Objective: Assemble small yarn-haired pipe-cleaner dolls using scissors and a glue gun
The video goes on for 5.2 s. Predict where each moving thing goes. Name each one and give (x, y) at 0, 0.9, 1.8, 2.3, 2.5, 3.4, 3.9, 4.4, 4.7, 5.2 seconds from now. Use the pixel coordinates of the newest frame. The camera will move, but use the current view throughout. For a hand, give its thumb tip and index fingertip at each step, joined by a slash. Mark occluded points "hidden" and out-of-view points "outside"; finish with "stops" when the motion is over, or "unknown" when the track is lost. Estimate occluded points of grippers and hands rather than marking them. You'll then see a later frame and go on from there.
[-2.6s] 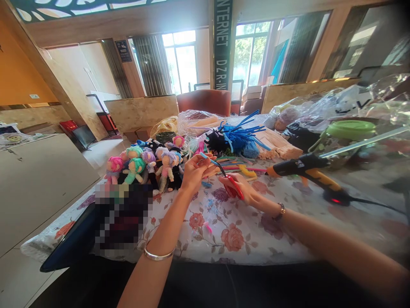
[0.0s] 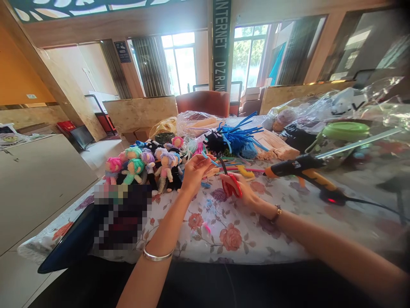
red-handled scissors: (229, 180) (230, 176) (227, 183) (226, 184) (226, 184) (226, 185) (229, 175) (231, 174) stops
left hand: (214, 159)/(209, 162) (215, 163)/(211, 163) (208, 159)/(205, 161) (208, 159)/(205, 162) (208, 160)/(206, 161) (207, 162)/(204, 163) (209, 161)/(207, 164) (217, 166)/(212, 168) (218, 166)/(216, 167) (221, 167)/(219, 166)
right hand: (221, 174)/(230, 187) (219, 175)/(224, 179) (216, 180)/(227, 187) (216, 180)/(227, 187) (215, 180)/(227, 187) (213, 180)/(226, 188) (220, 172)/(226, 177) (219, 174)/(224, 173) (221, 173)/(226, 172) (222, 170)/(226, 170)

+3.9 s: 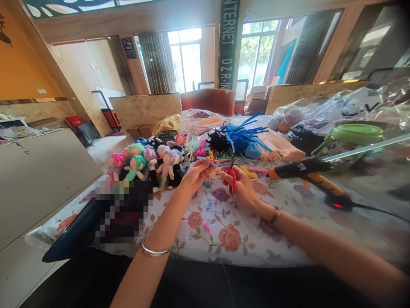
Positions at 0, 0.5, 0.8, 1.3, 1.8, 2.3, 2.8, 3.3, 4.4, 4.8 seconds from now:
red-handled scissors: (231, 175) (232, 174) (234, 172) (235, 172) (228, 179) (227, 181) stops
light blue pipe cleaner piece: (208, 161) (210, 163) (214, 162) (216, 161) (207, 154) stops
left hand: (211, 160)/(208, 163) (219, 165)/(213, 167) (220, 165)/(218, 166) (223, 166)/(221, 166) (211, 155)/(208, 158) (215, 156)/(211, 159) stops
right hand: (222, 171)/(228, 177) (220, 174)/(226, 172) (222, 172)/(228, 172) (224, 170)/(228, 170) (217, 175)/(225, 183) stops

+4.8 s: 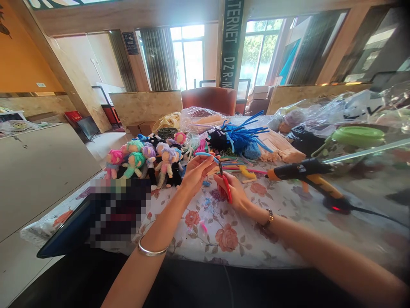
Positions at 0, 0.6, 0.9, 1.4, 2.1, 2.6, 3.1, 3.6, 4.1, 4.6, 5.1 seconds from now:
red-handled scissors: (224, 181) (225, 182) (225, 181) (229, 174) (231, 174) (232, 172) (225, 179) (224, 182) stops
light blue pipe cleaner piece: (207, 155) (207, 155) (207, 154) (212, 156) (219, 157) (220, 157) (208, 153) stops
left hand: (215, 157)/(211, 159) (215, 158)/(211, 159) (214, 156)/(210, 158) (216, 158)/(211, 161) (218, 161)/(217, 160) (223, 164)/(220, 165) (213, 155)/(210, 157) stops
right hand: (214, 175)/(222, 185) (214, 176)/(223, 186) (216, 174)/(223, 185) (219, 170)/(223, 176) (220, 171)/(225, 173) (221, 169)/(226, 173) (216, 173)/(222, 186) (213, 177)/(222, 186) stops

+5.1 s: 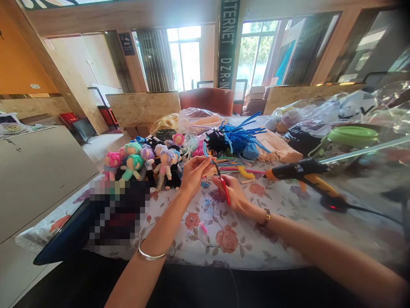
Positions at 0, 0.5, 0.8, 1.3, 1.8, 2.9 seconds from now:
right hand: (211, 177)/(223, 187) (211, 178)/(221, 187) (211, 178)/(221, 187) (212, 177)/(222, 187) (212, 177)/(220, 187) (219, 169)/(224, 183)

